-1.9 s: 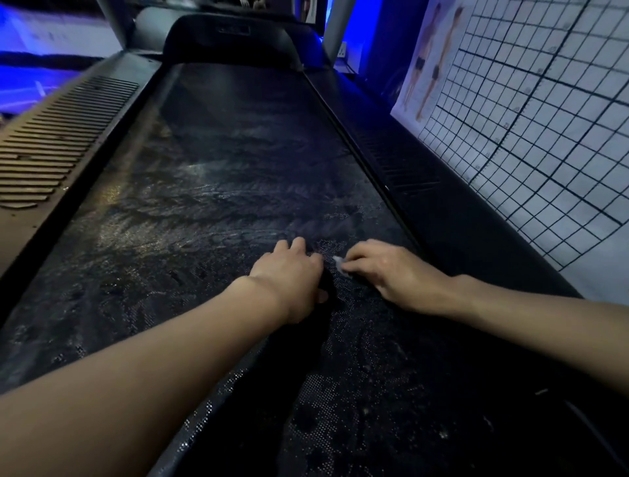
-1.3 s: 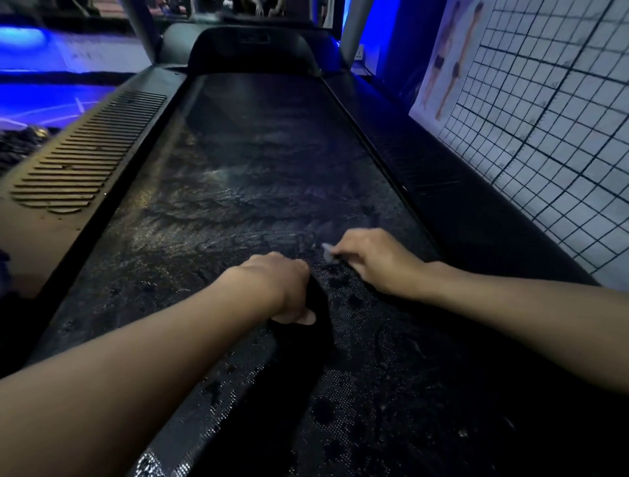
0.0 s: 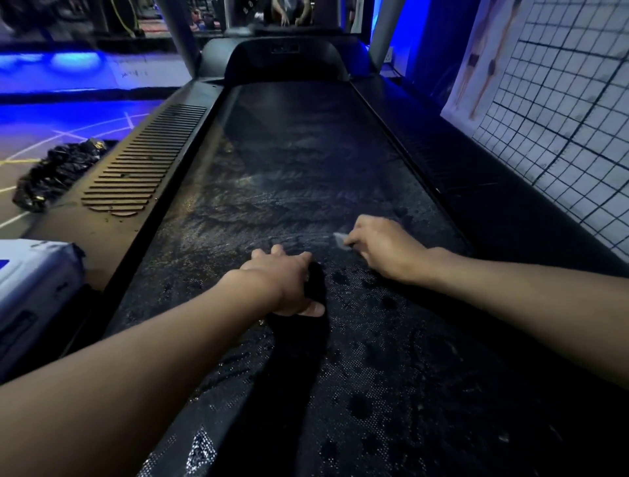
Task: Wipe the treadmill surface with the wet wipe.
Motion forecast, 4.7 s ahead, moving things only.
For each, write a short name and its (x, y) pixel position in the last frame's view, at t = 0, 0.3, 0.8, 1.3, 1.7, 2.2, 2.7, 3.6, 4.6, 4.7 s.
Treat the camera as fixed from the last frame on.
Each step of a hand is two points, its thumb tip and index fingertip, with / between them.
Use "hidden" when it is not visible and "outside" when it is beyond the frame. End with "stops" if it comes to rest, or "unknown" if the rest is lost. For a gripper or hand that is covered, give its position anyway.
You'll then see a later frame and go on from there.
crumpled grey-white wet wipe: (343, 241) (337, 240) (296, 252) (269, 247) (240, 266) (237, 246) (194, 267) (138, 275) (170, 273) (164, 298)
left hand: (323, 316)/(309, 259) (294, 316)/(279, 268) (268, 328)/(245, 294) (239, 326)/(218, 287) (222, 337)/(216, 288) (222, 334)/(203, 292) (193, 346)/(205, 279) (161, 421)/(154, 315) (192, 398)/(146, 363) (200, 386)/(152, 355)
right hand: (351, 244)/(340, 246) (341, 237)/(336, 243) (309, 251)/(302, 257) (274, 245)/(272, 254) (253, 267)/(247, 275) (241, 243)/(236, 247) (204, 264)/(200, 270) (147, 275)/(134, 276) (187, 281)/(179, 285) (180, 307)/(173, 312)

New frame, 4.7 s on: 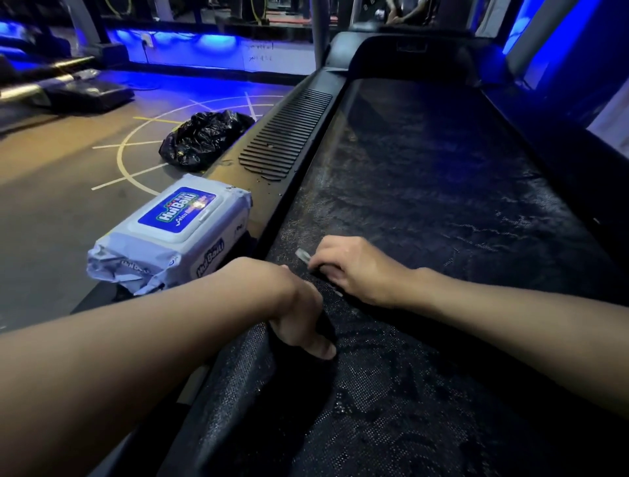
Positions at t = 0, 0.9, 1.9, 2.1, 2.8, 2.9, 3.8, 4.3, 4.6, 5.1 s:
crumpled grey-white wet wipe: (307, 259) (364, 261) (411, 275) (430, 254) (458, 263) (453, 283) (528, 284) (558, 318) (590, 332) outside
left hand: (335, 346)/(289, 306) (367, 358)/(346, 281) (392, 319)/(410, 283) (392, 319)/(408, 300) (418, 307)/(414, 294) (426, 312)/(426, 294) (496, 327)/(491, 321) (533, 346)/(529, 330) (552, 365)/(595, 338) (626, 422)/(608, 367)
right hand: (319, 271)/(311, 274) (376, 276)/(369, 276) (431, 284)/(421, 285) (441, 261)/(433, 263) (470, 276)/(462, 273) (470, 297)/(463, 295) (542, 299)/(538, 299) (577, 335)/(571, 335) (612, 351)/(604, 352) outside

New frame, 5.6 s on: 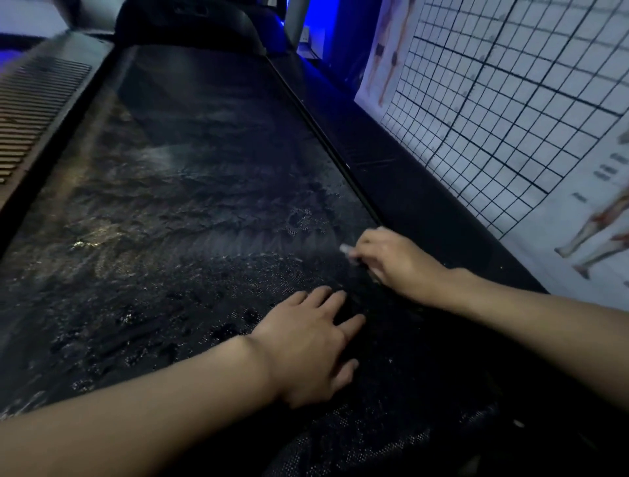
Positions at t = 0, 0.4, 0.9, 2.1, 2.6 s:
crumpled grey-white wet wipe: (350, 253) (320, 263) (283, 276) (215, 281) (191, 269)
left hand: (362, 357)/(370, 305) (323, 371)/(327, 324) (299, 372)/(311, 311) (191, 378)/(206, 315) (155, 391)/(173, 320)
right hand: (362, 261)/(349, 259) (328, 270)/(313, 265) (290, 286)/(281, 283) (223, 288)/(216, 292) (186, 268)/(192, 276)

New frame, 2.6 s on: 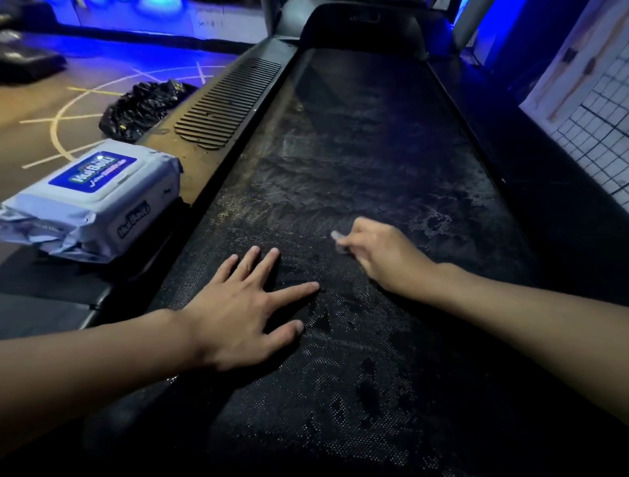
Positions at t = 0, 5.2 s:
crumpled grey-white wet wipe: (340, 241) (353, 254)
right hand: (338, 238)/(337, 247) (360, 264)/(344, 261)

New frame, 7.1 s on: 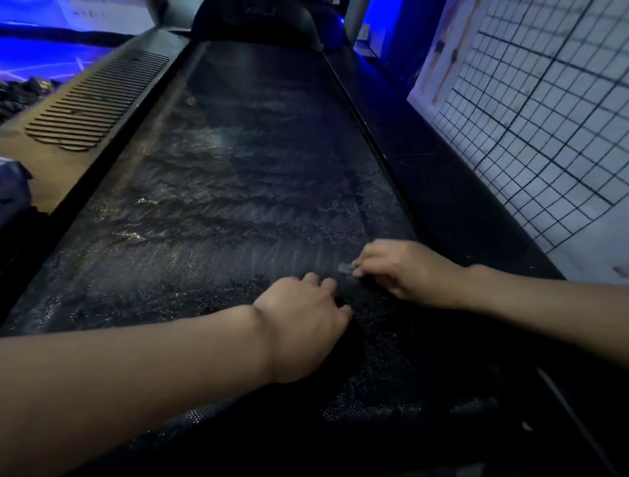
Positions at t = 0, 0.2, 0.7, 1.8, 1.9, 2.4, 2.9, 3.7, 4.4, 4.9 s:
crumpled grey-white wet wipe: (348, 269) (361, 263) (393, 261) (350, 310) (346, 320) (315, 289) (280, 303) (236, 286) (163, 307) (151, 301)
left hand: (342, 326)/(351, 301) (348, 340)/(359, 308) (372, 355)/(392, 321) (319, 380)/(341, 361) (311, 372)/(326, 360) (263, 364)/(259, 369) (218, 347)/(231, 344) (152, 323)/(170, 322) (112, 312)/(145, 310) (87, 304)/(118, 303)
right hand: (372, 278)/(357, 278) (382, 273)/(368, 275) (416, 269)/(409, 275) (373, 320)/(363, 324) (369, 328)/(358, 330) (330, 298)/(323, 300) (299, 308)/(288, 313) (237, 282)/(231, 285) (183, 305)/(167, 309) (170, 293)/(146, 300)

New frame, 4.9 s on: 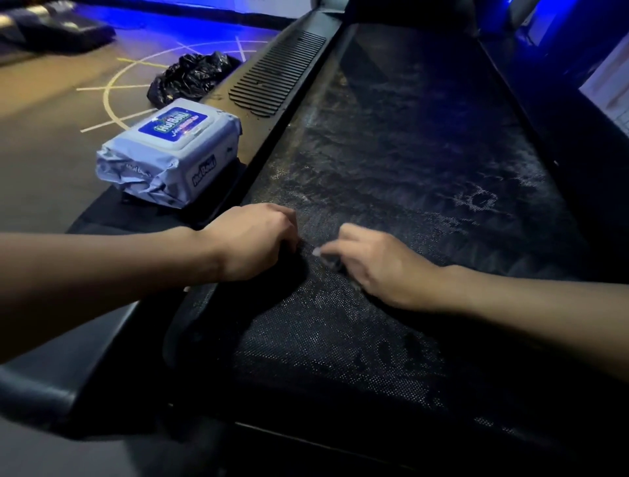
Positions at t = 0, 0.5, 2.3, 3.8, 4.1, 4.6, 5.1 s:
crumpled grey-white wet wipe: (323, 256) (284, 272) (218, 252) (274, 312) (301, 305) (328, 317) (354, 344)
left hand: (277, 245)/(294, 250) (248, 242)/(252, 249) (199, 333)/(233, 271) (242, 329)/(225, 279) (239, 336)/(212, 298) (278, 356)/(290, 286) (319, 334)/(322, 292)
right hand: (341, 253)/(319, 253) (302, 274)/(286, 275) (223, 253)/(218, 257) (289, 304)/(271, 302) (314, 297)/(296, 295) (348, 317)/(326, 310) (368, 345)/(345, 332)

